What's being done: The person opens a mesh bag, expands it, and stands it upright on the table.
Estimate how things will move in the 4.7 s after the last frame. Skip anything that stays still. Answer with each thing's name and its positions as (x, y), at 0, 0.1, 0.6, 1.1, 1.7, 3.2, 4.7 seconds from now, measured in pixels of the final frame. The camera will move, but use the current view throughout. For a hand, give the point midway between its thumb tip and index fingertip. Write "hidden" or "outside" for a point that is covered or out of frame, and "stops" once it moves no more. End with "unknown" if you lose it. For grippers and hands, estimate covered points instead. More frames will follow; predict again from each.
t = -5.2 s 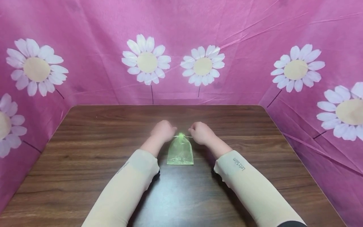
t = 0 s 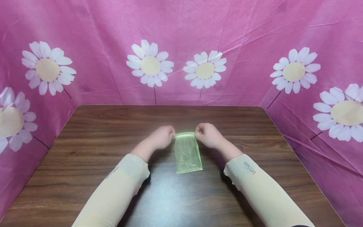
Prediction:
green mesh drawstring bag: (187, 153) (186, 153) (187, 155) (184, 154) (185, 157) (187, 159) (189, 143)
left hand: (177, 136) (178, 135) (181, 134) (180, 134) (187, 135) (185, 143) (185, 130)
right hand: (201, 136) (200, 134) (193, 138) (194, 145) (196, 146) (200, 147) (207, 134)

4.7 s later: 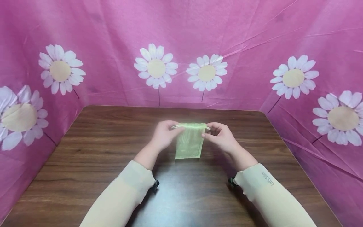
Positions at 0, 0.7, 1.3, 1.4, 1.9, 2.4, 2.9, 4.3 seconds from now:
green mesh drawstring bag: (190, 141) (192, 136) (191, 133) (191, 133) (192, 131) (192, 130) (194, 129) (195, 125)
left hand: (187, 129) (188, 130) (186, 129) (186, 128) (187, 135) (186, 134) (186, 136) (185, 138)
right hand: (207, 133) (207, 134) (205, 136) (205, 137) (207, 134) (204, 138) (206, 137) (205, 140)

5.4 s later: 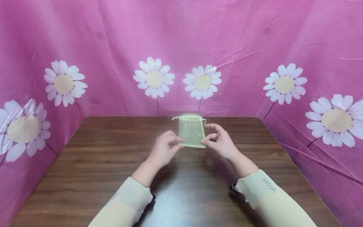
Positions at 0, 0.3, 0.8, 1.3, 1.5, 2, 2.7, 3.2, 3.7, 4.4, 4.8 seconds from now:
green mesh drawstring bag: (191, 132) (193, 141) (190, 148) (191, 148) (188, 150) (186, 154) (187, 157) stops
left hand: (188, 145) (189, 141) (187, 137) (190, 137) (192, 138) (195, 142) (193, 141) (194, 141) (195, 141) (193, 142) (190, 142)
right hand: (207, 135) (206, 140) (209, 137) (198, 140) (196, 140) (196, 142) (195, 143) (195, 144) stops

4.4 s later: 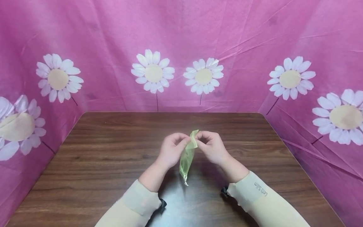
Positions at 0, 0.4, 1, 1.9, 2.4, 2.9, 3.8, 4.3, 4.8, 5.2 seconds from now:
green mesh drawstring bag: (187, 157) (186, 157) (186, 159) (187, 161) (189, 154) (194, 145) (190, 145) (189, 145) (186, 136) (185, 138)
left hand: (193, 140) (191, 140) (183, 144) (189, 149) (186, 143) (193, 148) (188, 148) (186, 148) (182, 147) (182, 143)
right hand: (196, 142) (198, 144) (203, 149) (198, 149) (200, 147) (202, 141) (200, 142) (197, 147) (198, 143) (199, 142)

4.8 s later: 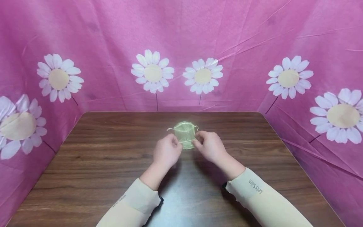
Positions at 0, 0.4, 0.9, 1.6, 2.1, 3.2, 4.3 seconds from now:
green mesh drawstring bag: (185, 136) (185, 137) (186, 139) (186, 138) (186, 133) (188, 130) (192, 132)
left hand: (181, 146) (182, 142) (181, 141) (177, 140) (177, 140) (177, 139) (182, 135)
right hand: (198, 142) (199, 141) (201, 139) (200, 138) (199, 136) (202, 115) (200, 126)

